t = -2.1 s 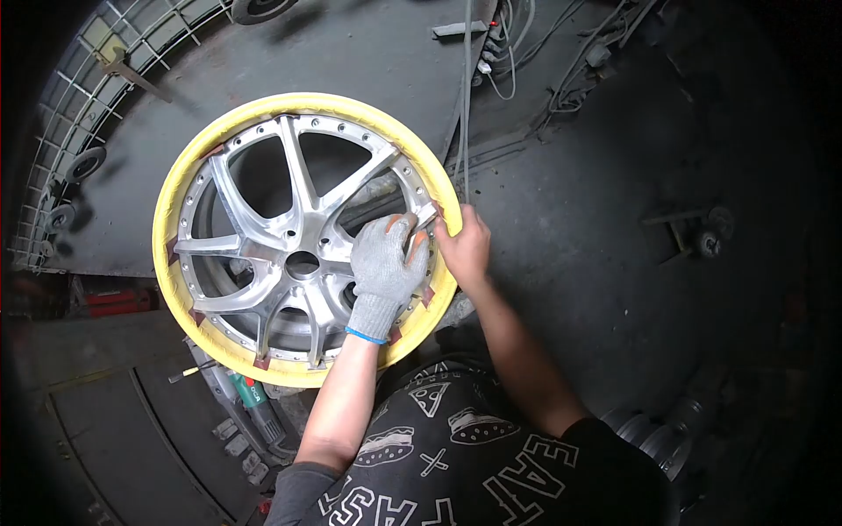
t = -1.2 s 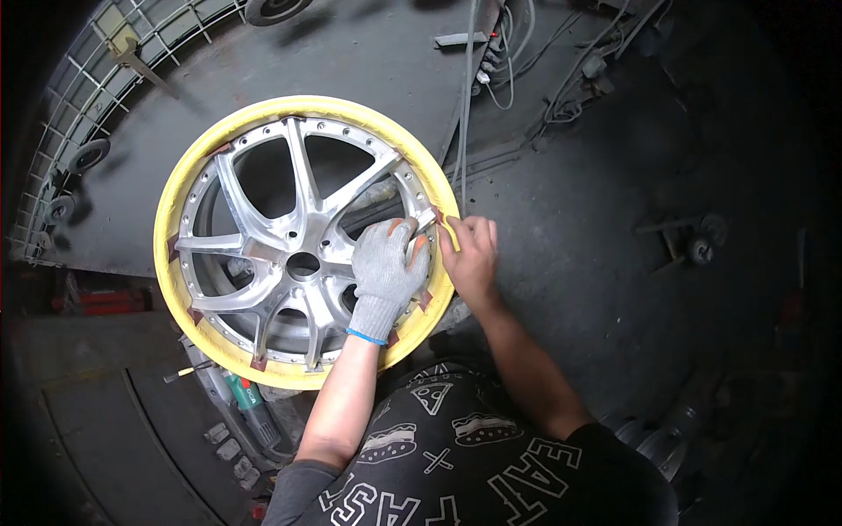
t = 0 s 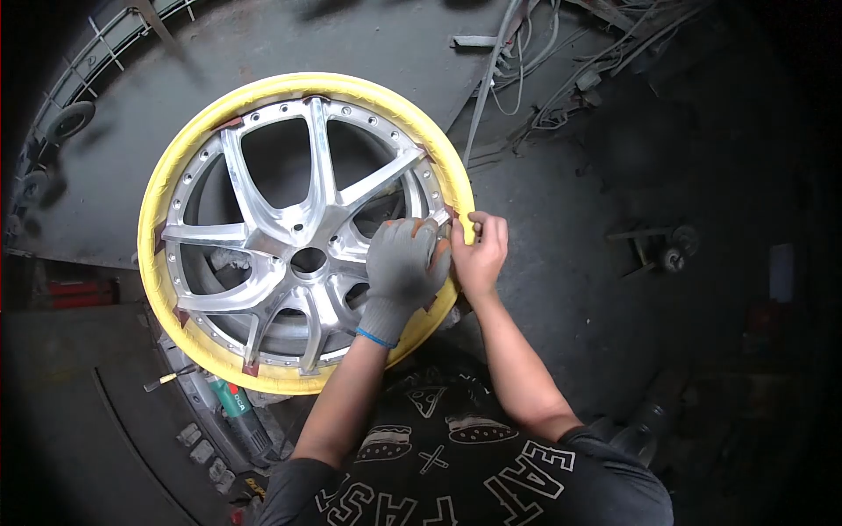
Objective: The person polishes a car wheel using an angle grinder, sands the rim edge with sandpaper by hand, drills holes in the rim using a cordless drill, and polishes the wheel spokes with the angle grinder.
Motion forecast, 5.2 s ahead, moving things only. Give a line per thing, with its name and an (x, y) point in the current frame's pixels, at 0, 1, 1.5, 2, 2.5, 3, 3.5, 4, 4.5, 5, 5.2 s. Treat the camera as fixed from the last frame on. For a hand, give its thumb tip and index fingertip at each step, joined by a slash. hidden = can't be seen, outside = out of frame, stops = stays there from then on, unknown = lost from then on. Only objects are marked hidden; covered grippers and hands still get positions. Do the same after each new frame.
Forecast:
left hand: (443, 245)/(436, 231) (446, 240)/(432, 234) (447, 239)/(434, 231) (452, 240)/(446, 225) (451, 239)/(445, 225) (445, 242)/(441, 227) (445, 243)/(439, 230) (441, 245)/(435, 233) (443, 250)/(435, 234) (408, 417)/(405, 409) (399, 459)/(392, 455)
right hand: (457, 223)/(470, 217) (458, 220)/(467, 209) (453, 220)/(469, 220) (461, 237)/(474, 214) (464, 232)/(470, 222) (458, 226)/(463, 221) (454, 224)/(462, 225) (449, 222)/(460, 222) (460, 230)/(478, 219) (450, 207)/(473, 189) (443, 175)/(461, 151)

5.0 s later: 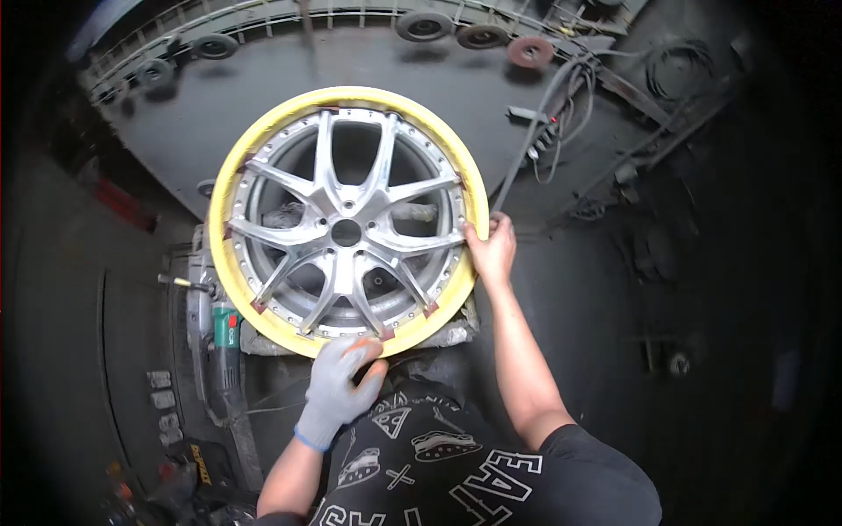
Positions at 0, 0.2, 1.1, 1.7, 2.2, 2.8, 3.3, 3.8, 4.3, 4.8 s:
blue cordless drill: hidden hidden outside outside outside outside outside (416, 493) (491, 331) (479, 295)
left hand: (379, 365)/(380, 352) (353, 421)/(348, 411) outside unknown
right hand: (469, 224)/(491, 216) (469, 197)/(487, 182) (325, 496)/(323, 475) outside/(224, 525) (224, 511)/(218, 496) unknown

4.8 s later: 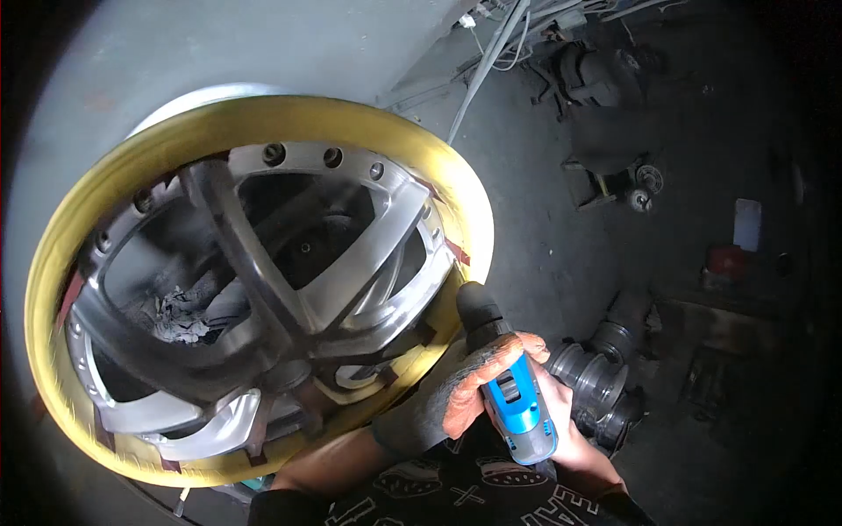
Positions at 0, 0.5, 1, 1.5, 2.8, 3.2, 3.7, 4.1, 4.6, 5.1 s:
blue cordless drill: (508, 381) (510, 374) (517, 379) (509, 375) (519, 377) (520, 376) (511, 367) (513, 369) (508, 363) (506, 365)
left hand: (502, 342)/(538, 345) (491, 326)/(528, 331) (495, 320)/(530, 321) (489, 318)/(523, 320) (500, 328)/(529, 327) (501, 323)/(528, 322) (485, 314)/(521, 315) (486, 317)/(522, 318) (482, 309)/(516, 312) (472, 317)/(515, 306)
right hand: (502, 404)/(516, 352) (503, 393)/(513, 338) (510, 402)/(510, 375) (505, 397)/(511, 346) (515, 391)/(516, 360) (514, 392)/(515, 357) (505, 385)/(509, 340) (502, 387)/(512, 345) (503, 380)/(508, 330) (501, 385)/(507, 333)

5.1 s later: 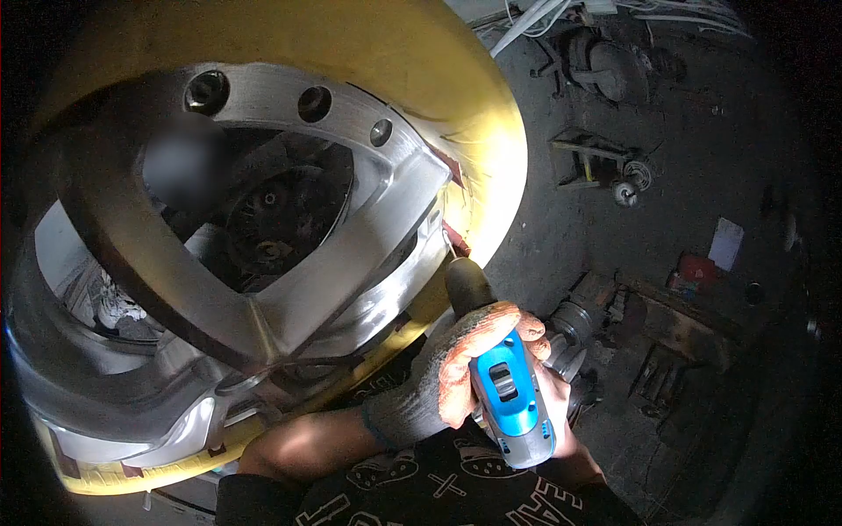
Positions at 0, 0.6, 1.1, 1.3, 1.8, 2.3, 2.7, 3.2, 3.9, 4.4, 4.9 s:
blue cordless drill: (500, 372) (495, 369) (494, 368) (494, 370) (494, 376) (488, 372) (485, 369) (487, 369) (489, 371) (491, 371) (480, 370)
left hand: (479, 326)/(523, 311) (473, 323)/(518, 316) (478, 368)/(520, 316) (481, 319)/(527, 315) (480, 334)/(520, 316) (461, 386)/(503, 322) (476, 317)/(510, 305) (477, 314)/(519, 321) (468, 348)/(508, 315) (487, 319)/(528, 325) (466, 326)/(508, 315)

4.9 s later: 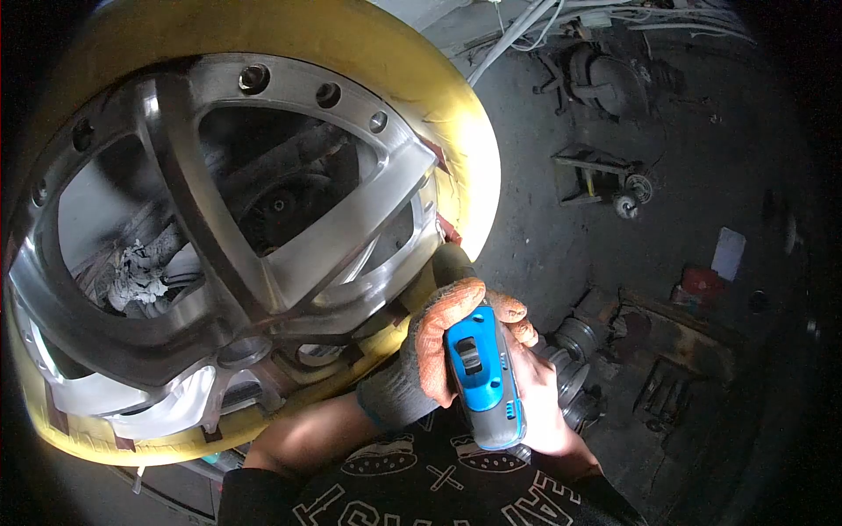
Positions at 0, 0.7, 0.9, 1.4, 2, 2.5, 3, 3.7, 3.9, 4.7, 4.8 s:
blue cordless drill: (472, 351) (499, 371) (498, 356) (499, 354) (498, 351) (493, 354) (494, 359) (500, 358) (501, 354) stops
left hand: (457, 305)/(498, 297) (493, 324)/(538, 328) (478, 305)/(523, 317) (484, 307)/(519, 304) (485, 295)/(526, 308) (479, 293)/(520, 308) (483, 303)/(525, 316) (487, 316)/(518, 305) (491, 315)/(520, 301) (486, 307)/(524, 311) (490, 314)/(521, 306)
right hand: (479, 377)/(494, 322) (490, 386)/(502, 339) (488, 382)/(494, 339) (496, 374)/(492, 349) (495, 375)/(502, 325) (493, 374)/(498, 324) (496, 380)/(503, 331) (494, 369)/(502, 330) stops

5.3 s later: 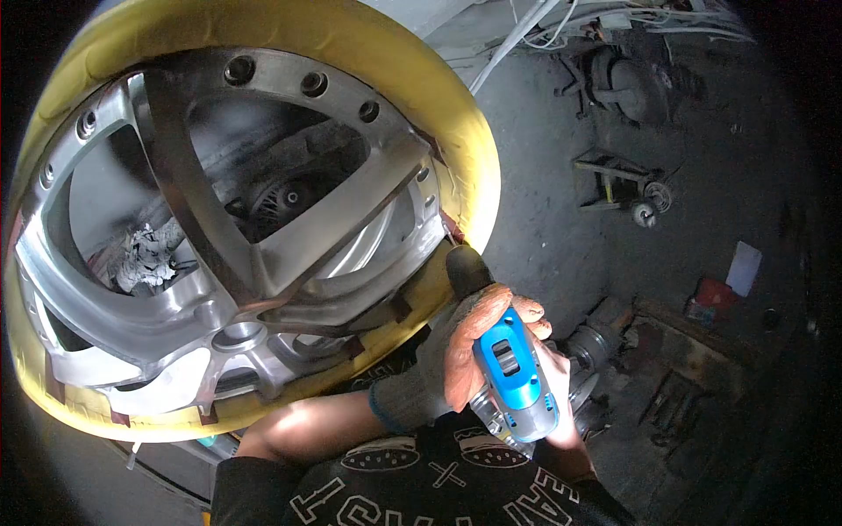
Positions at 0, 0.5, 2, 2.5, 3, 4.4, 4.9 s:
blue cordless drill: (503, 351) (496, 345) (489, 348) (487, 344) (494, 440) outside outside
left hand: (493, 298)/(528, 303) (488, 290)/(526, 303) (474, 297)/(519, 294) (464, 316)/(513, 297) (534, 423)/(539, 398) outside outside
right hand: (502, 369)/(507, 328) (497, 366)/(504, 319) (485, 375)/(501, 318) (484, 376)/(500, 317) (497, 437)/(504, 405) outside outside

